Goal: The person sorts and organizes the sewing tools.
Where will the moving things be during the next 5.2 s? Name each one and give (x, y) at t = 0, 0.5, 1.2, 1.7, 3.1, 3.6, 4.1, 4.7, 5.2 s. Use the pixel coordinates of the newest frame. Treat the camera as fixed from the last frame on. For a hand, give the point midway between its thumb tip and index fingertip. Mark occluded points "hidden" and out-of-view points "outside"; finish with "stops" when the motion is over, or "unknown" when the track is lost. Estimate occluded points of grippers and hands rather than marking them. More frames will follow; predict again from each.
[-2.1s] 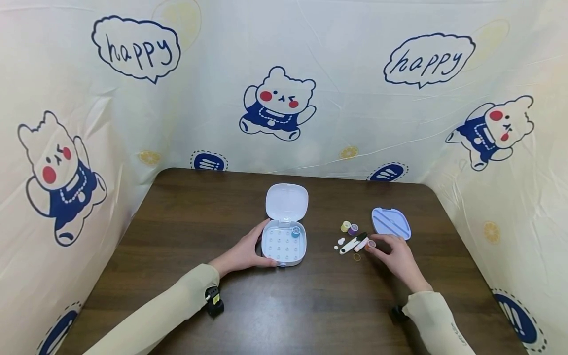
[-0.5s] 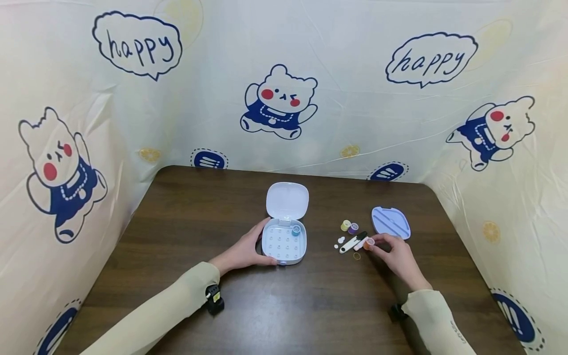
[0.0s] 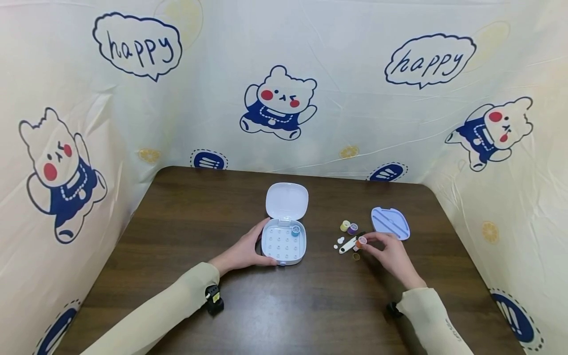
orange thread spool: (361, 243) (350, 241) (335, 239) (324, 235) (297, 230) (291, 228) stops
right hand: (354, 243) (344, 241) (328, 240) (317, 236) (289, 231) (284, 229) stops

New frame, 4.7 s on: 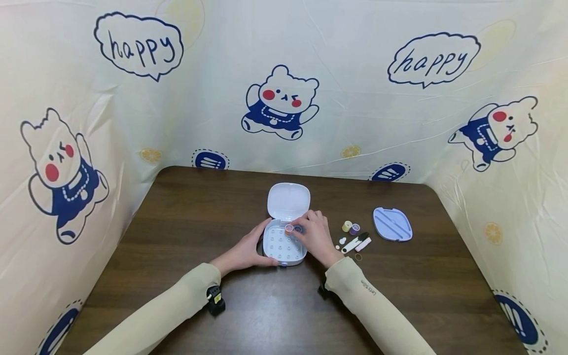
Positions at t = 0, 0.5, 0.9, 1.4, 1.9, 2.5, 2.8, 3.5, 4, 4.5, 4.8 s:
right hand: (281, 230) (281, 230) (282, 231) (286, 229) (294, 224) (311, 226) (319, 227) (338, 229) (348, 228) stops

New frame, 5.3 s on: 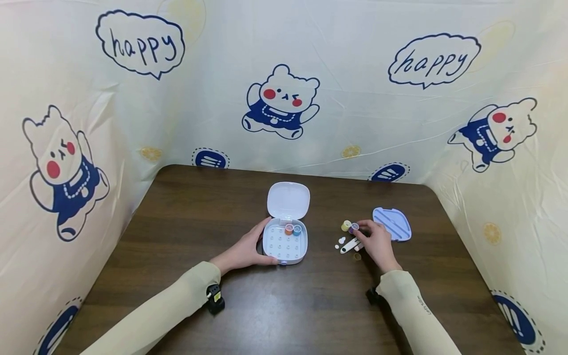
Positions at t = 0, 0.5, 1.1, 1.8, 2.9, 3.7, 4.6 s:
purple thread spool: (354, 229) (355, 229) (354, 228) (348, 226) (332, 223) (318, 223) (303, 223)
right hand: (348, 229) (350, 229) (349, 228) (342, 227) (327, 224) (312, 224) (297, 223)

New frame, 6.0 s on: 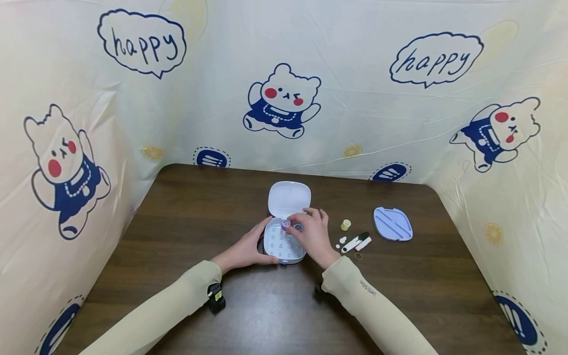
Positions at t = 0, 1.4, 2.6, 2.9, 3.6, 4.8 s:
right hand: (278, 226) (275, 228) (279, 228) (286, 226) (306, 225) (338, 224)

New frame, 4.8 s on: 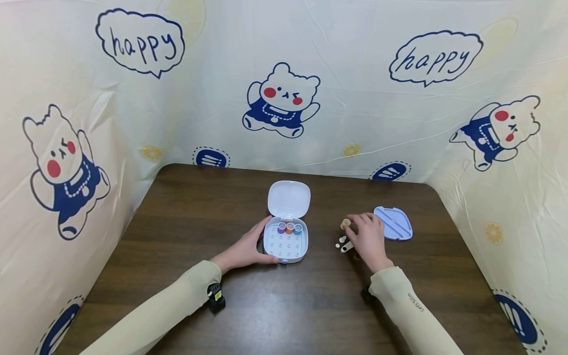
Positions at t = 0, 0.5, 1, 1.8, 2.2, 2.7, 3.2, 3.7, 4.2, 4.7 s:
yellow thread spool: (345, 224) (345, 224) (345, 224) (344, 224) (340, 225) (333, 226) (325, 226) (314, 229) (305, 226) (295, 227)
right hand: (338, 223) (340, 222) (340, 223) (338, 224) (334, 226) (326, 227) (318, 229) (307, 231) (297, 229) (287, 228)

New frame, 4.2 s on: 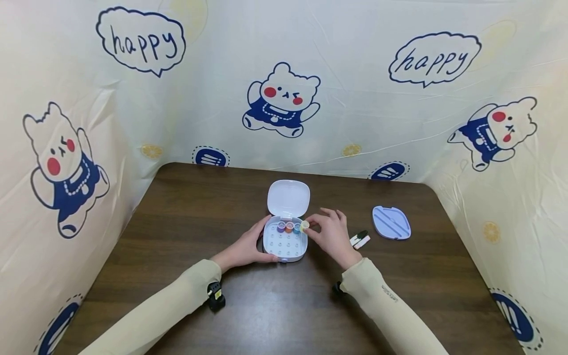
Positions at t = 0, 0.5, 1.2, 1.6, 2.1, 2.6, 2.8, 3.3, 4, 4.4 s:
yellow thread spool: (304, 226) (294, 226) (284, 225) (278, 223) (274, 223) stops
right hand: (296, 228) (287, 227) (276, 227) (271, 224) (266, 224) (266, 224) (265, 225) (266, 226) (269, 224) (279, 223)

